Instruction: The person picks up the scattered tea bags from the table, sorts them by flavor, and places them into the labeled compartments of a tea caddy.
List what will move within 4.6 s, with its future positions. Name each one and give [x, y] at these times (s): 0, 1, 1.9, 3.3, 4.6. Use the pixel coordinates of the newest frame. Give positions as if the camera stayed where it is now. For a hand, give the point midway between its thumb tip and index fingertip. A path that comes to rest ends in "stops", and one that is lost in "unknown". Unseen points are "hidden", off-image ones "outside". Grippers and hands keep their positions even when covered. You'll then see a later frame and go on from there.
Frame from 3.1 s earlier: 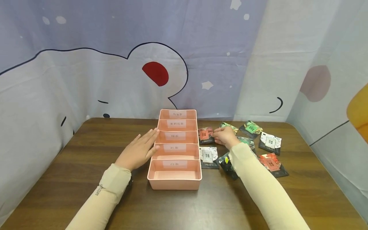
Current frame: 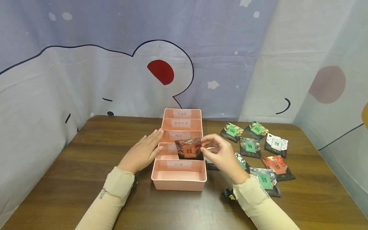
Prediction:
red and black tea bag: [189, 149] [188, 157] stops
white and black tea bag: [211, 165] [211, 165] [211, 165] [214, 156] [220, 140]
right hand: [199, 144] [199, 156] [208, 147] [218, 144] [228, 134]

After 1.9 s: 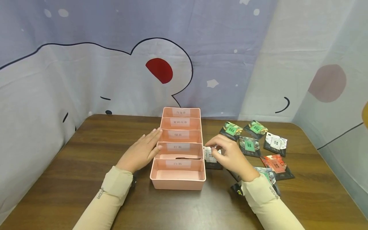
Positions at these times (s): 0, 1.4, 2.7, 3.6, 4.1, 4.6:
white and black tea bag: [212, 157] [213, 155] [220, 139] [204, 141] [191, 159] [190, 174]
right hand: [207, 146] [217, 144] [227, 133] [217, 137] [203, 154] [200, 167]

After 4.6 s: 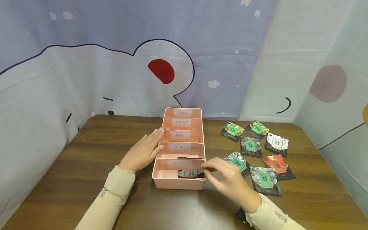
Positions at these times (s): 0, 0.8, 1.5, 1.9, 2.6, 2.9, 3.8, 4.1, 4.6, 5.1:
teal floral tea bag: [237, 164] [237, 164] [237, 164] [237, 164] [235, 165] [235, 164] [236, 158] [234, 153] [229, 145] [224, 138]
right hand: [201, 167] [199, 174] [223, 146] [230, 148] [233, 158] [233, 157] [235, 146] [236, 142] [236, 140] [233, 135]

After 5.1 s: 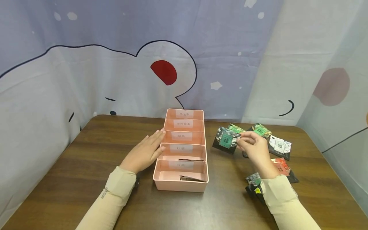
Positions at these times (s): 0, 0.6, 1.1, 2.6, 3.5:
teal floral tea bag: [227, 140] [223, 128] [217, 122] [193, 125] [192, 130]
right hand: [235, 137] [232, 126] [227, 120] [201, 123] [200, 131]

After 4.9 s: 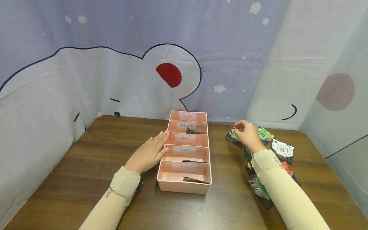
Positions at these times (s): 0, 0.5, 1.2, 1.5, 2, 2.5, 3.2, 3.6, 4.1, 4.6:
green and yellow tea bag: [235, 136] [235, 136] [235, 136] [235, 136] [233, 136] [233, 136] [230, 135] [228, 130] [226, 122] [222, 115]
right hand: [232, 128] [241, 131] [236, 136] [236, 135] [236, 134] [237, 132] [236, 128] [233, 124] [233, 118] [229, 111]

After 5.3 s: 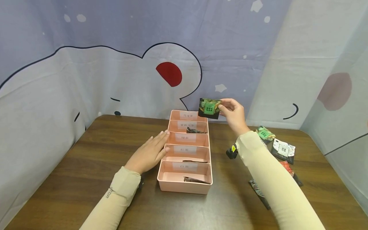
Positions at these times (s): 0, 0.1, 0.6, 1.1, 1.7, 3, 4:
green and yellow tea bag: [209, 109] [207, 109] [201, 109] [198, 116] [196, 120] stops
right hand: [217, 104] [215, 104] [209, 106] [205, 114] [203, 121] [226, 129] [254, 142]

